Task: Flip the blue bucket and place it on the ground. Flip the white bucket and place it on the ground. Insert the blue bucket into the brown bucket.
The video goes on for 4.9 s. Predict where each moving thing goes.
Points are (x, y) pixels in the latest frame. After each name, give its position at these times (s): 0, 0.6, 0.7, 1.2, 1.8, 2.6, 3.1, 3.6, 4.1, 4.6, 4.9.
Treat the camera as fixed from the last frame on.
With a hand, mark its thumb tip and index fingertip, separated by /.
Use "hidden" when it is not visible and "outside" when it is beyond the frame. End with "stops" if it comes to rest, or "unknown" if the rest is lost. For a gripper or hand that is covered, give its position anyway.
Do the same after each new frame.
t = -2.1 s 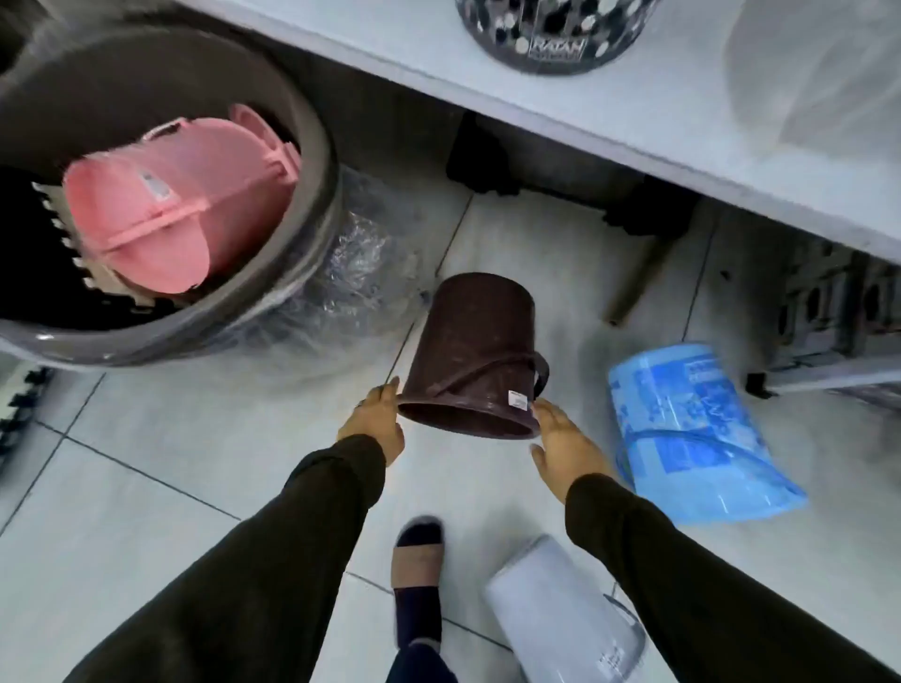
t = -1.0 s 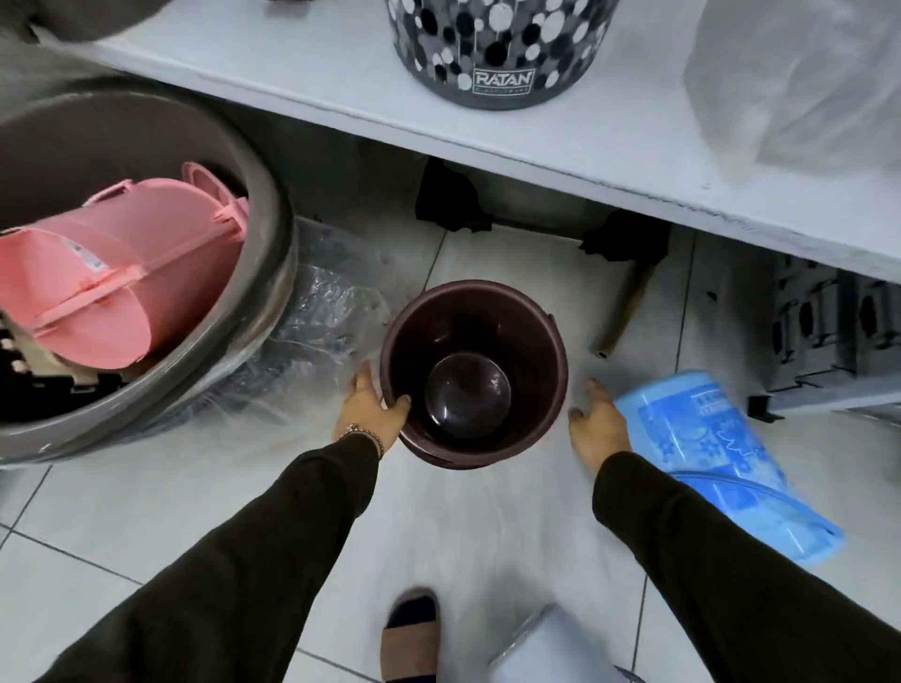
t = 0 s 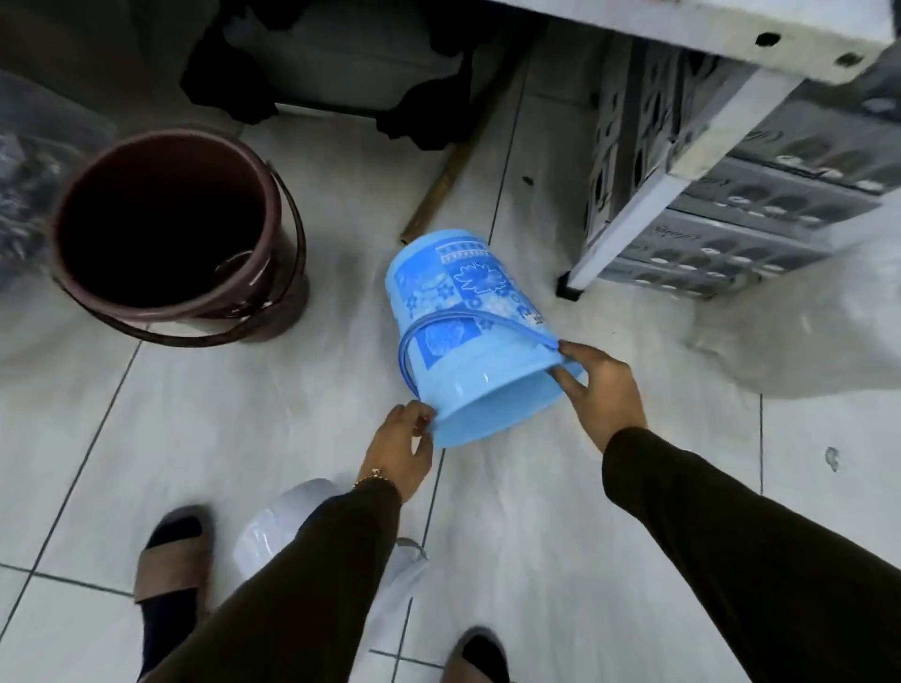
blue plastic bucket: (476, 338) (528, 313) (529, 321) (526, 319) (526, 319) (526, 319) (526, 319) (523, 320) (288, 202) (4, 145) (94, 223)
white plastic bucket: (317, 549) (317, 549) (317, 549) (317, 549) (317, 549) (351, 503) (369, 519) stops
left hand: (429, 427)/(433, 410) (455, 328)/(438, 262) (459, 343)/(439, 271) (430, 388)/(430, 314) outside (246, 624)/(220, 582) (294, 481)/(275, 451) (452, 334)/(436, 341) (30, 245)/(33, 260) outside outside
right hand: (557, 363)/(561, 342) (621, 328)/(624, 335) (618, 342)/(624, 346) (596, 364)/(628, 311) outside/(334, 615) (392, 554)/(404, 519) (577, 449)/(566, 450) (605, 391)/(600, 369) (474, 238)/(469, 171) (136, 143)/(105, 83) (172, 230)/(186, 206)

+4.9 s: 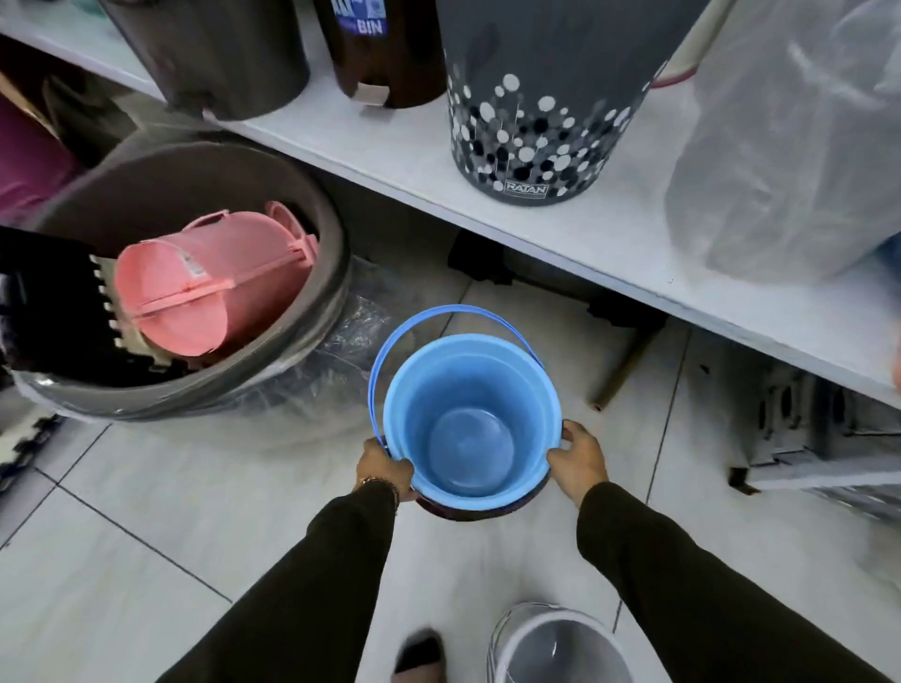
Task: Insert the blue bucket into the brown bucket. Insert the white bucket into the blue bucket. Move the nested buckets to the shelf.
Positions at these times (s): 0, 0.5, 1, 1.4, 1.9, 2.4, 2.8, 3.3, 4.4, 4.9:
brown plastic bucket: (476, 510) (476, 510) (476, 510) (476, 510) (476, 510) (476, 510) (476, 510) (479, 558) hidden hidden
blue plastic bucket: (470, 421) (458, 447) (458, 447) (458, 447) (458, 447) (458, 447) (470, 435) (470, 455) hidden hidden
white plastic bucket: (560, 651) (560, 651) (553, 661) (598, 631) (552, 406) (466, 446) (472, 439) (473, 450) hidden hidden
left hand: (402, 467)/(391, 447) (423, 544)/(407, 488) outside/(478, 682) outside/(536, 682) (525, 517)/(457, 473) (414, 486)/(375, 475) (435, 469)/(400, 463) (427, 490)/(397, 483) unknown
right hand: (547, 456)/(544, 430) (555, 572)/(570, 518) outside outside (670, 511)/(681, 482) (517, 475)/(529, 459) (512, 493)/(537, 458) (531, 519)/(550, 464) unknown

